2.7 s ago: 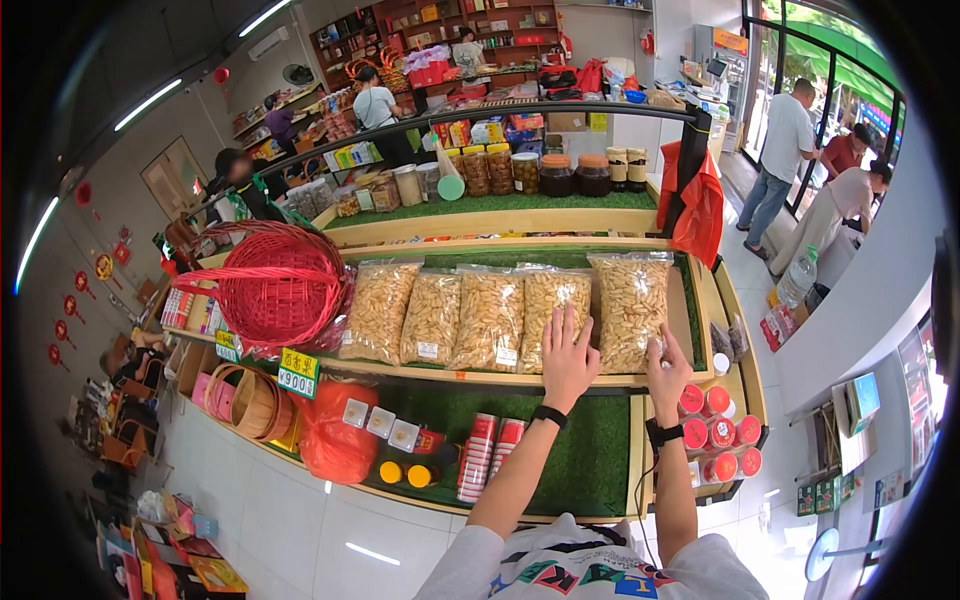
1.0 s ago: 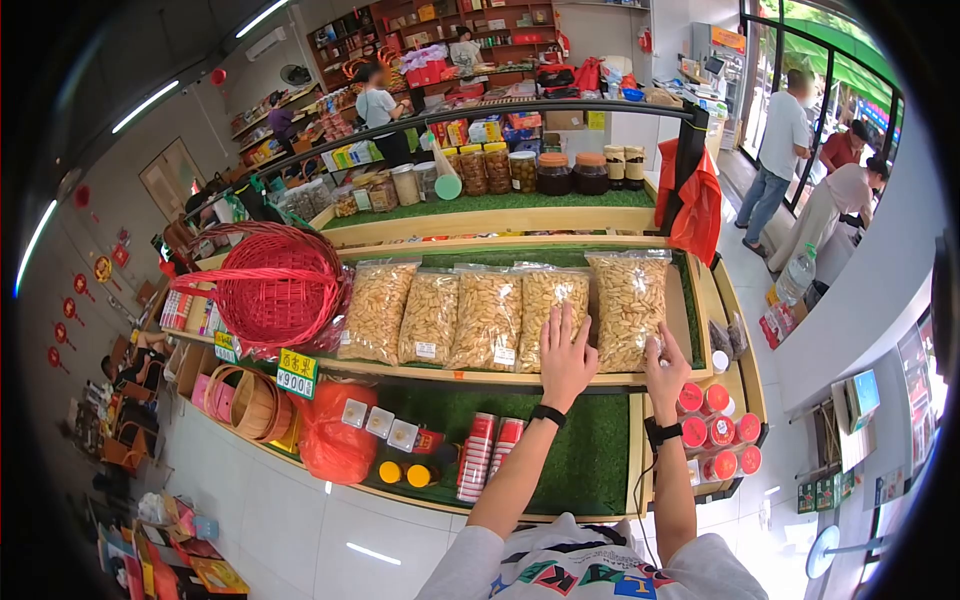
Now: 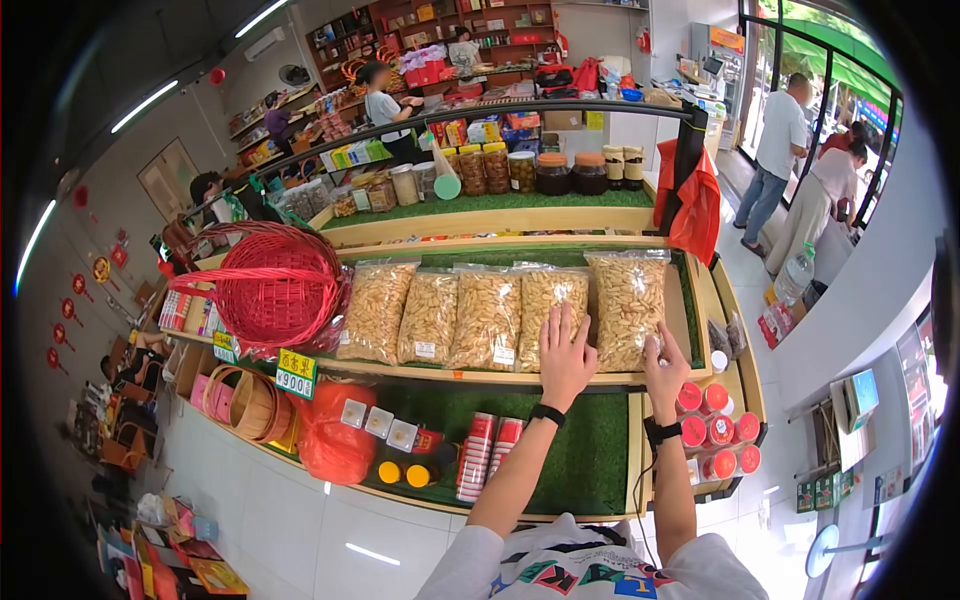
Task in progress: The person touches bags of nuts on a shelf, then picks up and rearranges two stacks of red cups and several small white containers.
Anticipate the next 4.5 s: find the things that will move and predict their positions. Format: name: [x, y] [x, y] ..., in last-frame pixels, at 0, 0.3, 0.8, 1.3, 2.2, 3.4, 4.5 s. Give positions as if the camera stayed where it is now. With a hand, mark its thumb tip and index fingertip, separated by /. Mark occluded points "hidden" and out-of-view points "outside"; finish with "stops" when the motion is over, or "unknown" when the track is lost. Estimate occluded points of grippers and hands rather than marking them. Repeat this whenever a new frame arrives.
crumpled white tissue: hidden hidden hidden hidden [326, 504] [444, 482] [429, 495]
left hand: [585, 343]/[587, 318] [585, 344]/[585, 317] [552, 403]/[545, 377] [480, 510]/[476, 497] [442, 517]/[444, 515] [429, 479]/[431, 469] [426, 478]/[425, 453]
right hand: [652, 339]/[664, 325] [653, 339]/[664, 325] [646, 400]/[649, 390] [525, 498]/[510, 484] [328, 513]/[317, 473] [424, 481]/[424, 484] [420, 508]/[412, 487]

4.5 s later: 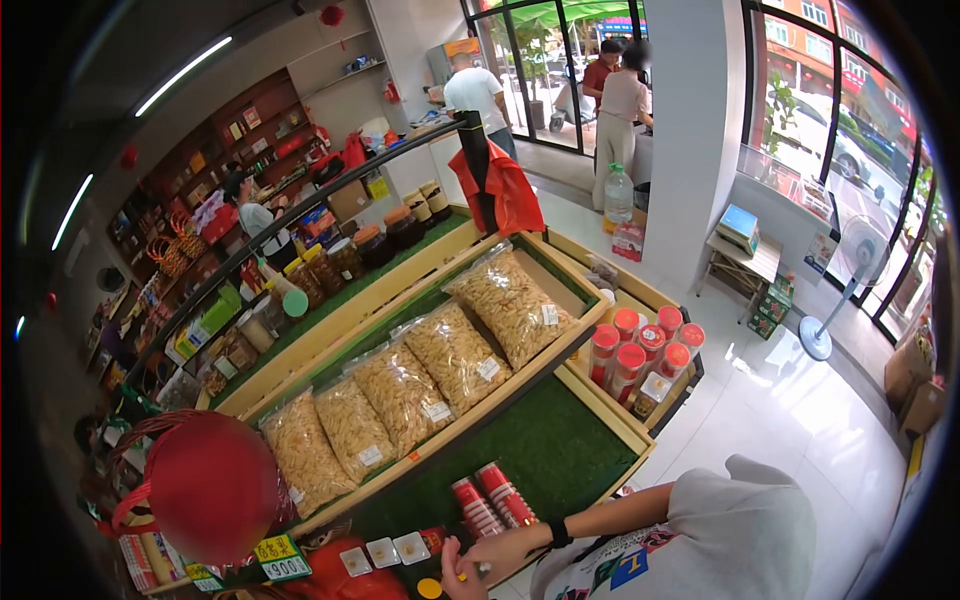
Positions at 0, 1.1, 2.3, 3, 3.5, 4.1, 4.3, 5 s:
crumpled white tissue: [482, 567] hidden [465, 473] [490, 538] [474, 550] [496, 482] [555, 556] outside
left hand: [465, 556]/[445, 538] [472, 556]/[442, 545] [476, 571]/[467, 565] [492, 553]/[485, 533] [477, 552]/[469, 541] [485, 558]/[473, 544] [495, 558]/[487, 542] [493, 562]/[483, 548]
right hand: [487, 582]/[463, 573] [500, 573]/[473, 568] [467, 480]/[457, 476] [498, 541]/[489, 537] [480, 552]/[480, 556] [508, 482]/[486, 477] [564, 553]/[521, 549] outside

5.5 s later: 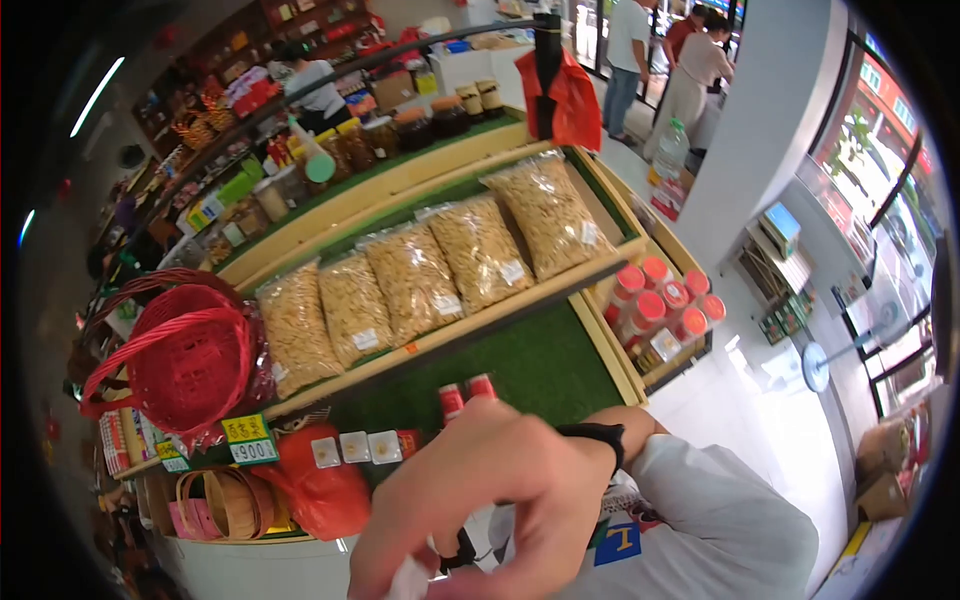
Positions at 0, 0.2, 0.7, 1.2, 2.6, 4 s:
crumpled white tissue: [408, 580] hidden hidden hidden [438, 573] [439, 449]
right hand: [432, 584]/[388, 586] outside outside outside outside/[512, 591] [434, 454]/[408, 450]

